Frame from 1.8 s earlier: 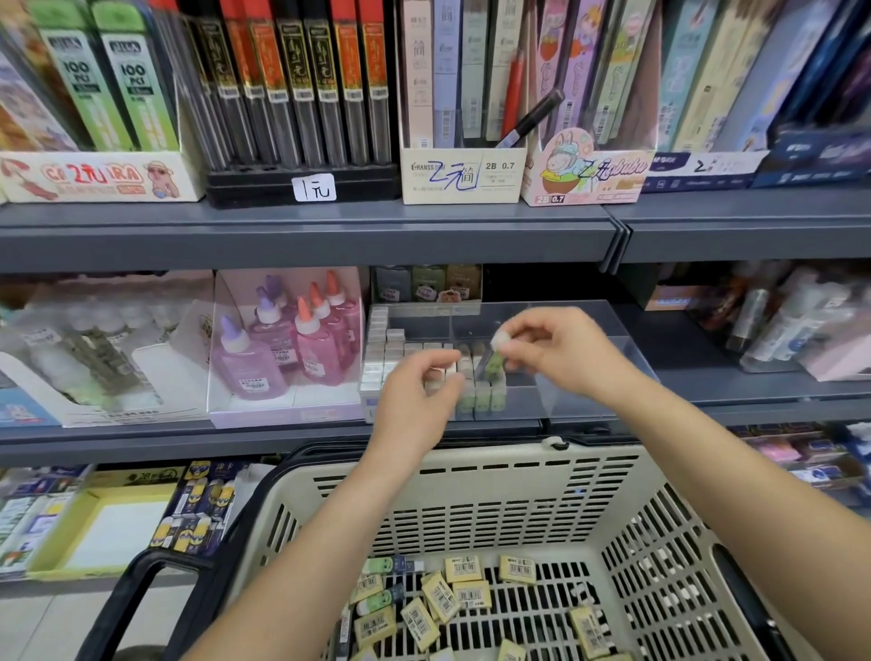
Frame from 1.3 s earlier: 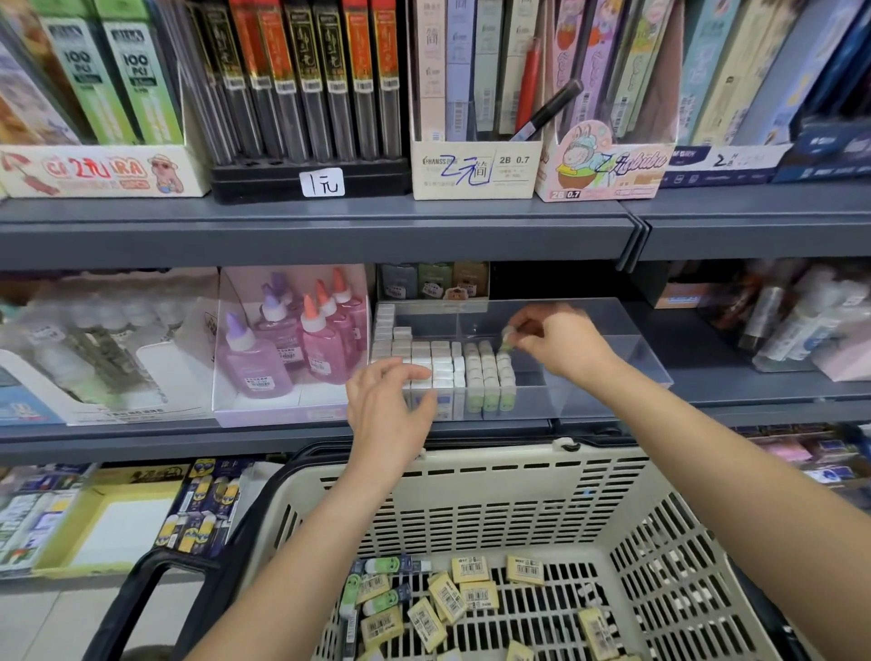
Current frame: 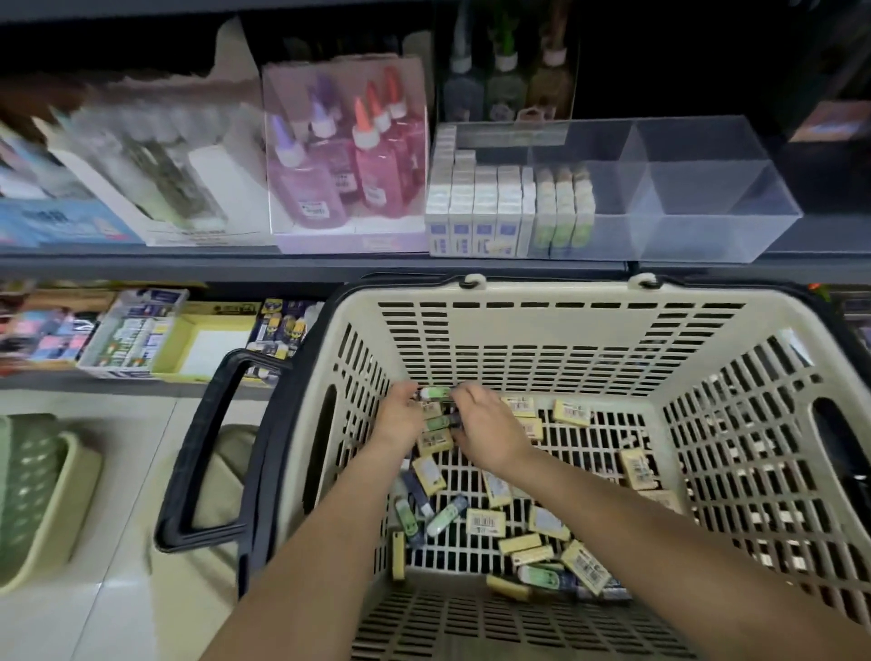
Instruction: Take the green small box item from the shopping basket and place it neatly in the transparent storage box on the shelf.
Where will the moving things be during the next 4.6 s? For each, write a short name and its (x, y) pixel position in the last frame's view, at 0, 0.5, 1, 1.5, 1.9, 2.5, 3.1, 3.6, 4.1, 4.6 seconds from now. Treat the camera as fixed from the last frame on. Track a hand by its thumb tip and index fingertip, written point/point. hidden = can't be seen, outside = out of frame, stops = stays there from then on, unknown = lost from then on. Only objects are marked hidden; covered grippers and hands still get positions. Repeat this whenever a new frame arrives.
beige shopping basket: (558, 463) (558, 463) (544, 462) (544, 467) (555, 487) (568, 399) stops
bunch of green erasers: hidden hidden hidden hidden hidden hidden (493, 455) (470, 451) (469, 425) (457, 416)
pile of yellow erasers: (510, 484) (510, 484) (510, 484) (516, 505) (537, 523) (564, 540) (597, 450) stops
left hand: (418, 409)/(416, 390) (415, 410)/(424, 396) (330, 406)/(334, 371) (333, 408)/(343, 386) (333, 407)/(344, 390) (464, 409)/(470, 391) (511, 475)/(477, 443) (476, 451)/(471, 450) (495, 414)/(488, 415) (484, 410)/(473, 401)
right hand: (455, 426)/(446, 390) (453, 424)/(450, 395) (442, 446)/(439, 405) (424, 484)/(403, 435) (441, 520)/(425, 459) (503, 476)/(486, 433) (536, 446)/(526, 410) (523, 438)/(533, 420) (499, 416)/(496, 413) (514, 412)/(506, 398)

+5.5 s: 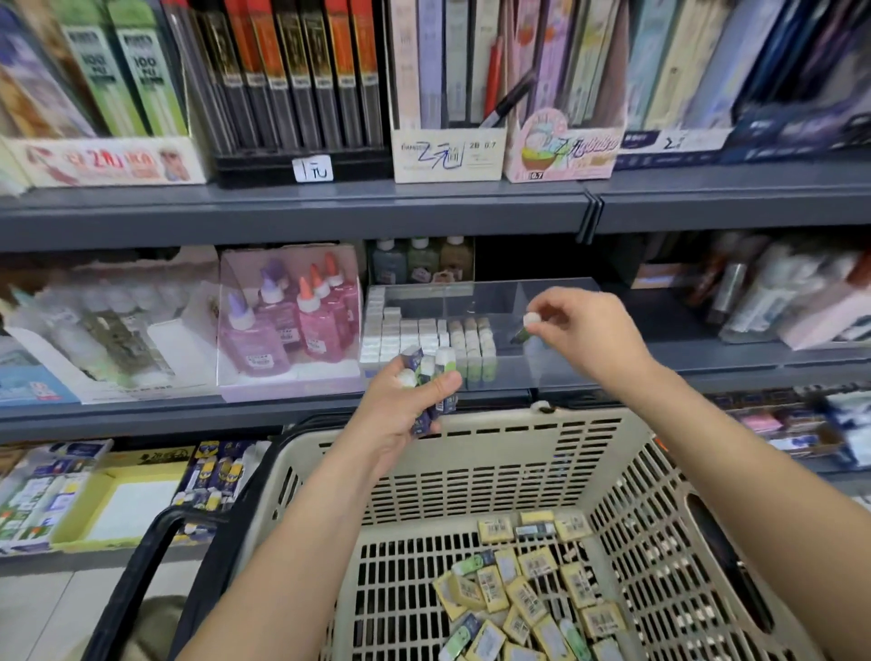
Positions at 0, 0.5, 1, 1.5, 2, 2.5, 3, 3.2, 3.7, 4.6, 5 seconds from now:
small green eraser: (525, 328) (504, 364) stops
small green eraser: hidden hidden (465, 369) (510, 365) (504, 346) hidden hidden hidden hidden hidden hidden
small green eraser: hidden hidden hidden hidden hidden (472, 376) (514, 314) (505, 333) (501, 337) hidden hidden
small green eraser: hidden hidden hidden hidden hidden hidden hidden (441, 361) (461, 360) (517, 303) (502, 328)
bunch of green erasers: (429, 386) (435, 386) (446, 386) (460, 388) (437, 386) (453, 380) (435, 374) (435, 372) (433, 372) (436, 366) hidden
left hand: (460, 376)/(440, 364) (465, 377)/(448, 368) (476, 376)/(462, 361) (485, 368)/(484, 367) (458, 380)/(459, 372) (475, 372)/(478, 367) (454, 349)/(463, 358) (455, 372)/(457, 371) (460, 369)/(457, 357) (435, 349)/(452, 348) (432, 343)/(445, 332)
right hand: (524, 326)/(524, 323) (504, 340)/(495, 346) (503, 341)/(495, 337) (510, 346)/(509, 344) (500, 337)/(498, 342) (484, 334)/(476, 335) (513, 303)/(514, 305) (502, 320)/(501, 321) (496, 315)/(485, 318) (528, 290)/(517, 287) (503, 319)/(496, 321)

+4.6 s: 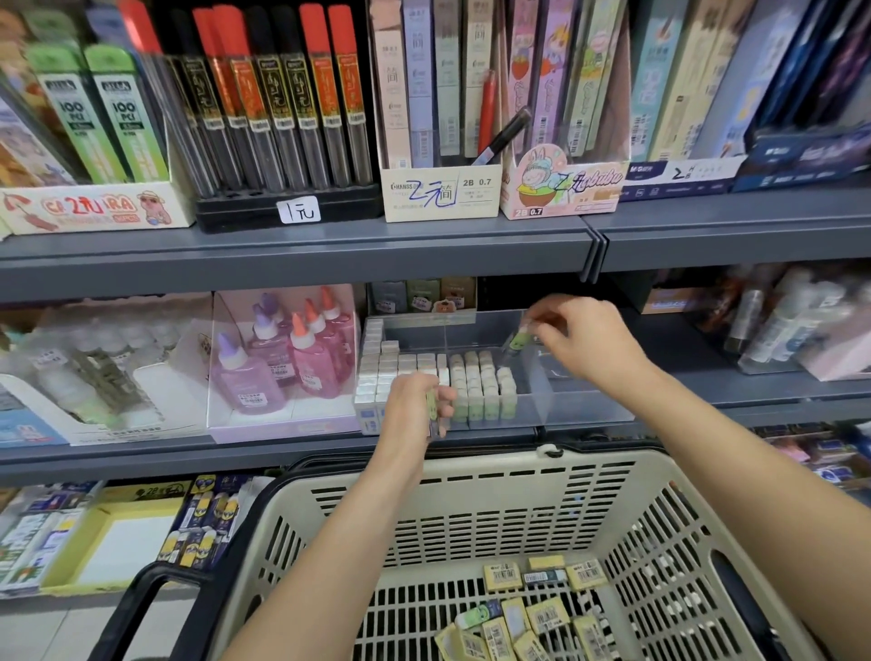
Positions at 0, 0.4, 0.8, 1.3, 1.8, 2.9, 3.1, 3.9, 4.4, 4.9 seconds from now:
small green eraser: (520, 338) (505, 362) (502, 368) hidden hidden hidden hidden hidden hidden hidden
small green eraser: hidden (433, 403) (450, 393) (513, 333) (507, 336) (506, 366) (501, 366) hidden hidden hidden
bunch of green erasers: hidden hidden hidden hidden hidden hidden hidden outside (438, 642) (438, 610)
left hand: (433, 389)/(451, 389) (430, 384)/(444, 371) (453, 395)/(461, 383) (452, 370)/(459, 353) (452, 392)/(458, 375) (452, 439)/(462, 429) (454, 462)/(464, 453) outside (429, 618)/(431, 612) (455, 586)/(461, 588)
right hand: (531, 325)/(519, 321) (505, 353)/(498, 354) (491, 352)/(483, 353) (527, 316)/(515, 314) (516, 319)/(505, 320) (506, 367)/(501, 377) (524, 347)/(517, 363) outside (484, 614)/(474, 599) (448, 602)/(449, 593)

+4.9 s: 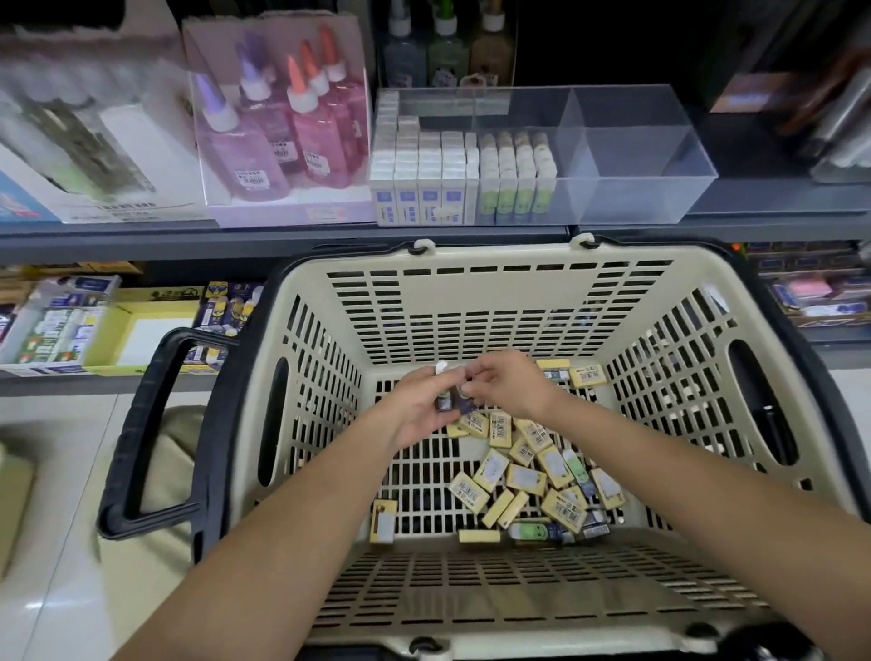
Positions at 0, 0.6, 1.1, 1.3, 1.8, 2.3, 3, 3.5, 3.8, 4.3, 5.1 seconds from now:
bunch of green erasers: (452, 391) (465, 436) (473, 428) (490, 410) (478, 416) (493, 431) (486, 428) (486, 429) (485, 427) (502, 418) (494, 303)
left hand: (469, 373)/(474, 376) (503, 437)/(497, 439) (509, 411)/(509, 410) (512, 396)/(512, 393) (509, 412)/(502, 406) (528, 429)/(523, 424) (514, 442)/(490, 408) (514, 444)/(500, 410) (515, 443)/(496, 405) (529, 427)/(529, 422) (528, 314)/(522, 293)
right hand: (461, 385)/(462, 380) (543, 530)/(536, 508) (508, 435)/(517, 438) (540, 414)/(553, 428) (578, 483)/(576, 465) (530, 423)/(526, 418) (608, 522)/(594, 507) (596, 540)/(595, 517) (571, 518)/(580, 516) (533, 429)/(528, 426) (533, 330)/(524, 282)

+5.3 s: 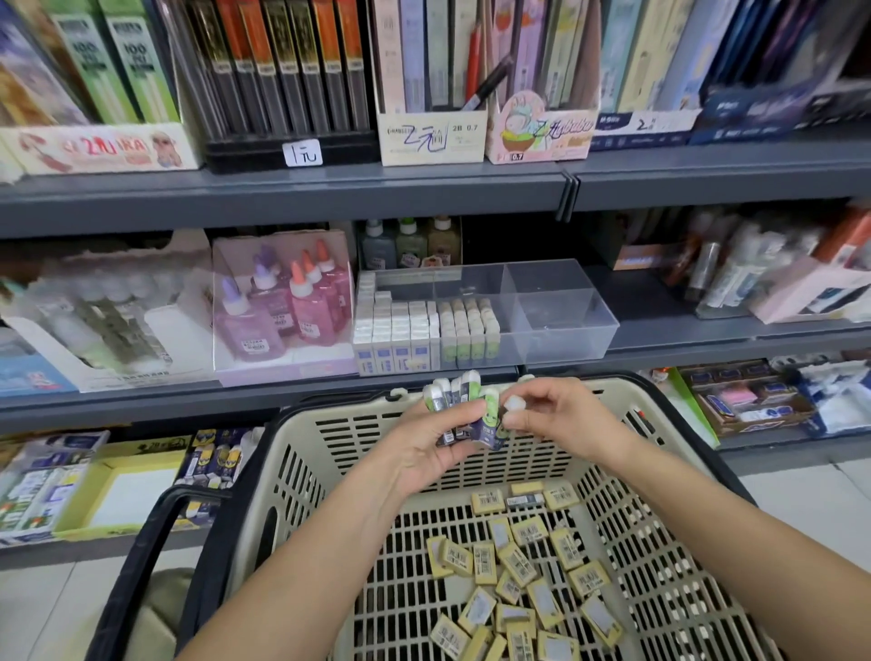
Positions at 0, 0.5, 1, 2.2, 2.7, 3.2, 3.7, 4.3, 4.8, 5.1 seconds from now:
bunch of green erasers: (463, 410) (423, 334) (417, 348) (435, 351) (434, 356) (447, 353) (473, 342) (440, 332) (447, 337) (472, 340)
small green eraser: (514, 406) (511, 312) (510, 323) (506, 339) stops
small green eraser: (490, 414) (445, 328) (443, 341) (515, 298) (508, 321) (506, 325) hidden hidden hidden hidden
small green eraser: hidden hidden hidden hidden hidden (466, 344) (494, 336) (509, 295) (502, 317) hidden
small green eraser: hidden hidden hidden hidden hidden hidden hidden hidden (459, 338) (487, 335)
left hand: (491, 410)/(487, 393) (443, 330)/(436, 327) (437, 342)/(431, 334) (467, 346)/(454, 339) (466, 351)/(454, 346) (473, 350)/(469, 343) (498, 344)/(490, 329) (461, 322)/(458, 320) (465, 337)/(466, 330) (488, 334)/(491, 328)
right hand: (499, 419)/(491, 404) (520, 295)/(519, 300) (510, 316)/(510, 318) (512, 292)/(517, 288) (506, 311)/(505, 309) (501, 306)/(496, 307) (499, 318)/(500, 317) (510, 286)/(510, 281) (501, 302)/(493, 301) (491, 321)/(480, 317)

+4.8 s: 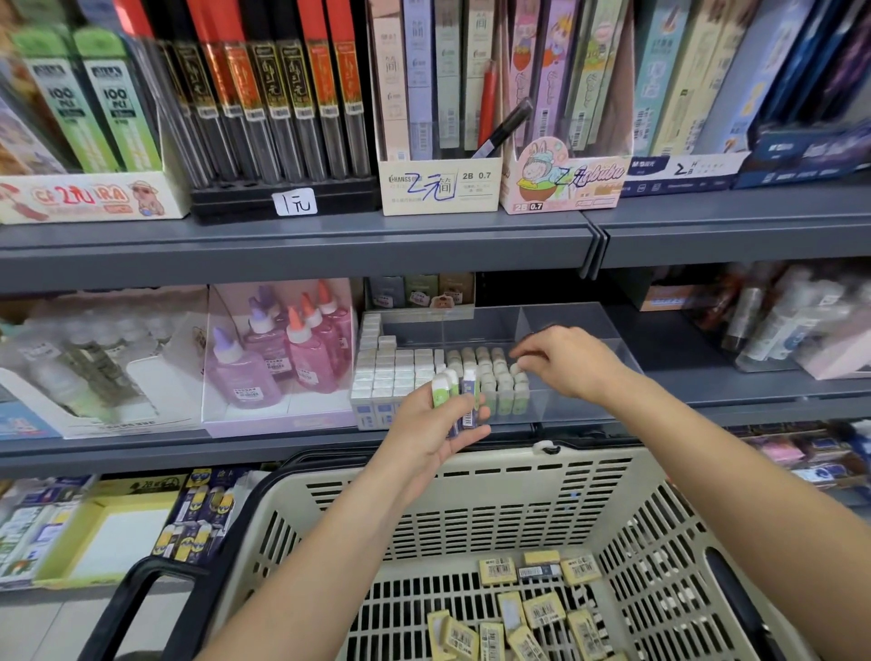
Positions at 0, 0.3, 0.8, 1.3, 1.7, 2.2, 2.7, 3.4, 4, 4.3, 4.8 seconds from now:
bunch of green erasers: (455, 397) (483, 403) (442, 389) (446, 391) (471, 395) hidden hidden hidden hidden hidden hidden
small green eraser: (468, 398) (499, 396) (522, 345) (518, 358) hidden hidden hidden hidden hidden hidden hidden
small green eraser: hidden hidden hidden hidden (496, 382) (526, 333) (519, 344) (518, 346) (513, 355) hidden hidden
small green eraser: hidden hidden hidden hidden hidden (448, 400) (452, 395) (464, 394) (472, 409) (524, 427) (552, 362)
left hand: (475, 398)/(476, 389) (500, 396)/(504, 390) (465, 387)/(459, 389) (465, 380)/(470, 385) (498, 392)/(497, 385) (452, 392)/(454, 390) (457, 384)/(454, 382) (467, 386)/(462, 373) (475, 406)/(474, 386) (523, 424)/(533, 408) (488, 414)/(496, 398)
right hand: (516, 354)/(508, 351) (504, 380)/(492, 375) (525, 330)/(522, 330) (517, 345)/(508, 350) (499, 364)/(497, 368) (531, 320)/(524, 315) (523, 330)/(515, 331) (520, 334)/(511, 336) (524, 340)/(515, 341) (529, 411)/(516, 396) (555, 346)/(558, 346)

